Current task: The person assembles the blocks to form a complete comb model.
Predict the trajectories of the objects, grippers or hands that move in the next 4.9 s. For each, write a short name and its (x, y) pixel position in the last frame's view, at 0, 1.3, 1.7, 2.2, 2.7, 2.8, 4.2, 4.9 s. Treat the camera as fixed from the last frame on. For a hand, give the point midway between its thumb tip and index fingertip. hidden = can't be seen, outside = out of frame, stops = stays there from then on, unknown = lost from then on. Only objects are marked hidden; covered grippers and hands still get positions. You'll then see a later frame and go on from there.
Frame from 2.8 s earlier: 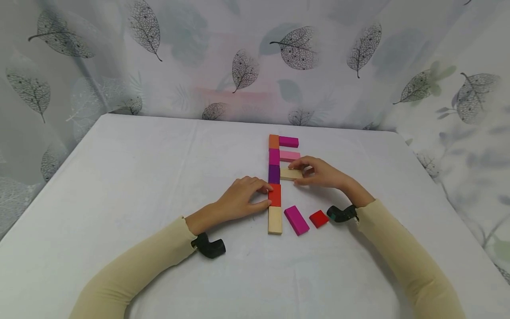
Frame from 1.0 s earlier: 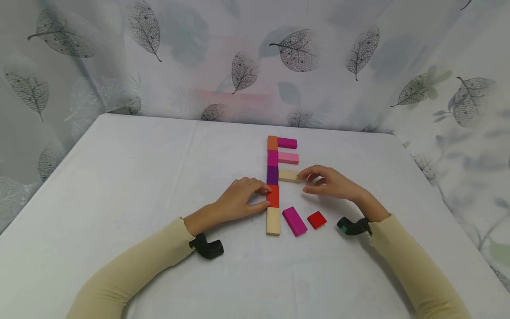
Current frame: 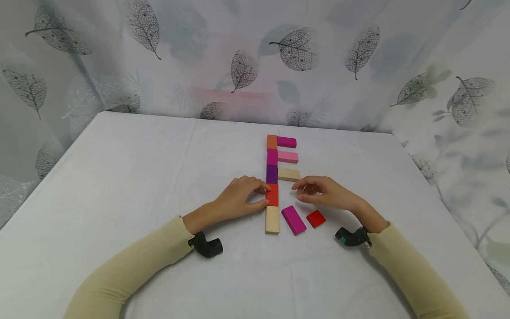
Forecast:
magenta rectangular block: (293, 220) (295, 221) (295, 220) (296, 218) (296, 218) (296, 218) (296, 206) (294, 201)
right hand: (299, 195) (292, 213) (292, 215) (291, 215) (293, 214) (294, 215) (293, 207) (291, 202)

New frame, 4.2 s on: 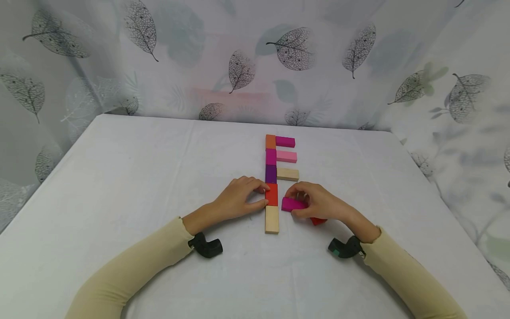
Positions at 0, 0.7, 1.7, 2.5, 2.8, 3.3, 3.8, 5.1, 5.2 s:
magenta rectangular block: (295, 206) (293, 201) (290, 196) stops
right hand: (292, 206) (290, 201) (287, 197) (286, 195) (286, 195) (289, 196) (293, 195) (305, 199) (306, 199)

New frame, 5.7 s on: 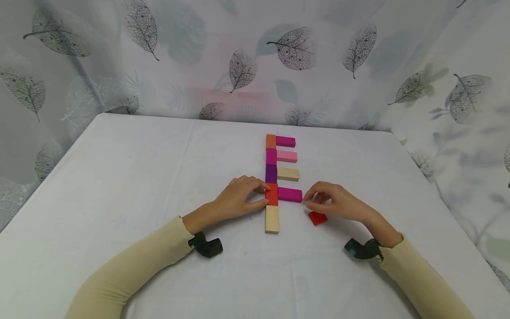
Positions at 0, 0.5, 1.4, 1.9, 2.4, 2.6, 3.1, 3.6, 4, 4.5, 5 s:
small red square block: (318, 217) (318, 217) (318, 216) (316, 216) (310, 220) (309, 222) (303, 228) (301, 232) (299, 236) (297, 243) (297, 244)
right hand: (309, 204) (312, 214) (315, 220) (313, 220) (308, 224) (307, 225) (301, 232) (298, 237) (296, 241) (294, 248) (299, 245)

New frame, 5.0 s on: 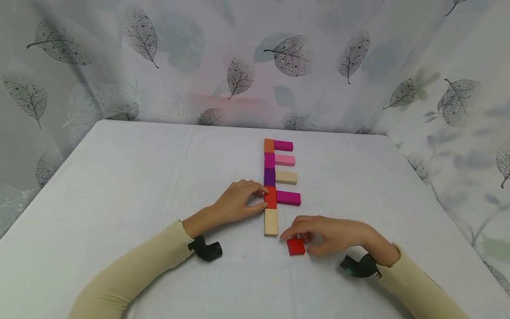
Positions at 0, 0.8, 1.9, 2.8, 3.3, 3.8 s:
small red square block: (296, 246) (293, 249) (283, 250) (277, 248) (273, 248) (273, 245)
right hand: (298, 247) (295, 251) (285, 253) (281, 253) (279, 252) (278, 248)

